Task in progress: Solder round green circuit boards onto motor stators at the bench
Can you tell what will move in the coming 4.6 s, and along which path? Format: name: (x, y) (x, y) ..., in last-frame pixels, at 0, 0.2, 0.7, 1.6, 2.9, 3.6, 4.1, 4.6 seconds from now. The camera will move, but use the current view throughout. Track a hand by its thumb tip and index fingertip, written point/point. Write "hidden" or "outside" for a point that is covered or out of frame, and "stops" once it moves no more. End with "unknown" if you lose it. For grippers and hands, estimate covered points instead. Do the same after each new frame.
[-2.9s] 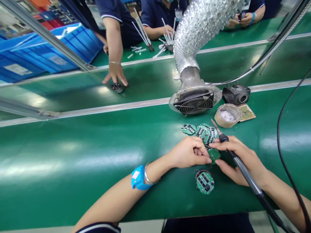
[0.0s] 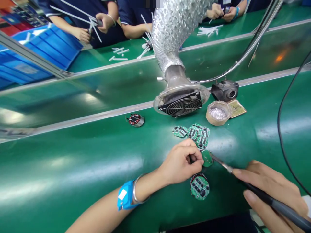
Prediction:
soldering iron: (260, 193) (256, 201) (251, 205) (250, 200) (228, 177) (263, 206) (250, 205) hidden
right hand: (248, 187)/(234, 173) (246, 192)/(233, 185) (244, 195)/(229, 190) (249, 196)/(237, 194) (215, 165)/(208, 166) (249, 195)/(233, 188) (245, 198)/(230, 195) unknown

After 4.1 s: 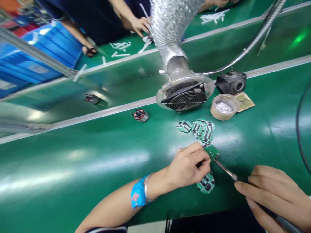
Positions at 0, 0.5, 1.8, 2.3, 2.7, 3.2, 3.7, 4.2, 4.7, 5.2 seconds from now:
soldering iron: (260, 202) hidden (239, 162) (235, 165) (266, 172) (261, 168) (272, 162) (239, 167) (232, 167) (234, 163)
left hand: (208, 160)/(210, 163) (208, 160)/(209, 163) (221, 162)/(211, 162) (205, 151)/(206, 154) (204, 152)/(206, 155) (204, 151)/(205, 155) (205, 151)/(204, 156) (205, 157)/(206, 153) (201, 157)/(203, 152) (209, 161)/(204, 154)

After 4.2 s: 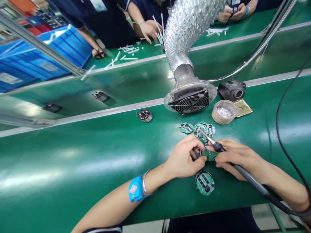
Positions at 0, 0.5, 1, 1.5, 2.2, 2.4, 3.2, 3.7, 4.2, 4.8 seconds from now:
soldering iron: (236, 166) (229, 165) (231, 163) (238, 157) (228, 166) (228, 166) (227, 168) (229, 167) (231, 167) (228, 170)
left hand: (204, 157)/(205, 153) (200, 158)/(202, 153) (208, 161)/(203, 155) (217, 172)/(214, 158) (209, 164)/(215, 152) (211, 163)/(213, 151) (202, 154)/(203, 152) (205, 152)/(203, 153) (204, 153)/(202, 158) (198, 156)/(204, 154)
right hand: (221, 161)/(218, 163) (214, 154)/(207, 156) (215, 159)/(208, 155) (215, 168)/(215, 148) (213, 165)/(215, 152) (213, 164)/(214, 153) (212, 165)/(213, 155) (211, 163)/(215, 152) (213, 163)/(218, 153) (212, 163)/(215, 155)

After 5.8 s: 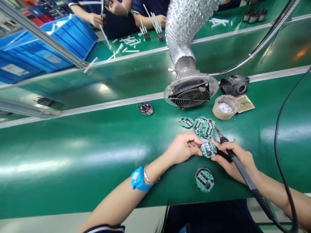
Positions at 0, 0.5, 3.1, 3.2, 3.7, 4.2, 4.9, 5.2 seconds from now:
soldering iron: (238, 163) (238, 163) hidden (228, 150) (226, 154) (224, 165) (256, 163) (246, 165)
stator with round green circuit board: (208, 150) (211, 150) (82, 94) stops
copper-wound motor stator: hidden hidden (123, 117) (165, 143) (194, 153) (205, 155) (205, 158) (205, 158)
round green circuit board: hidden hidden (209, 133) (209, 133) (213, 142) (210, 142) (221, 146) (211, 153)
left hand: (206, 155)/(202, 147) (209, 158)/(211, 144) (132, 119)/(122, 105) (170, 151)/(165, 129) (196, 165)/(187, 147) (190, 156)/(184, 160) (196, 175)/(192, 155) (209, 151)/(207, 151)

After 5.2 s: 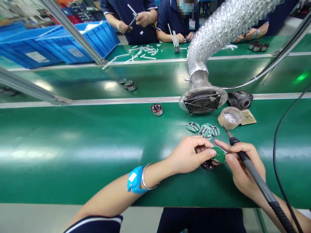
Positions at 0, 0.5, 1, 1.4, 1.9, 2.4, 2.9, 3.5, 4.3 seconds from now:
soldering iron: (250, 167) (242, 169) (225, 167) (234, 169) (243, 173) (243, 201) (236, 204) (248, 179) (235, 174)
round green circuit board: (219, 154) (217, 154) (212, 159) stops
left hand: (217, 153)/(214, 153) (204, 147)/(205, 148) (207, 163)/(205, 161) (209, 162)/(206, 161) (207, 160)/(204, 161) (205, 160)/(204, 162) (205, 160)/(204, 161) (206, 161)/(205, 162) (210, 167)/(207, 166)
right hand: (227, 156)/(232, 152) (219, 162)/(221, 156) (218, 165)/(206, 157) (218, 160)/(215, 158) (228, 165)/(220, 157) (235, 190)/(225, 180) (232, 196)/(220, 184) (234, 175)/(227, 164) (217, 166)/(216, 160)

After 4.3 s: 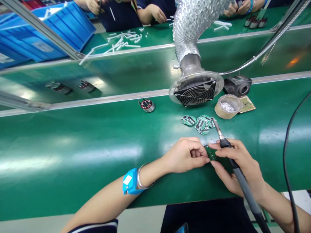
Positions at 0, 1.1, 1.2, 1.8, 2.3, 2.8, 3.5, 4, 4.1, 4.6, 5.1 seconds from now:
soldering iron: (236, 168) (259, 183) (265, 196) (265, 201) (261, 205) (272, 146) (238, 166) (242, 162) (237, 162) (233, 161) (262, 169)
left hand: (209, 161)/(205, 161) (207, 158)/(210, 159) (209, 158)/(210, 159) (211, 157)/(213, 156) (211, 156)/(212, 156) (211, 157)/(213, 158) (213, 165)/(211, 163) (220, 166)/(209, 161) (220, 166)/(208, 160) (205, 153)/(205, 155) (203, 152)/(204, 154)
right hand: (216, 161)/(215, 155) (244, 175)/(236, 165) (251, 182)/(240, 171) (251, 190)/(238, 180) (248, 191)/(234, 183) (252, 136)/(252, 125) (219, 157)/(215, 149) (219, 154)/(215, 147) (217, 154)/(212, 149) (216, 150)/(209, 146) (245, 165)/(233, 153)

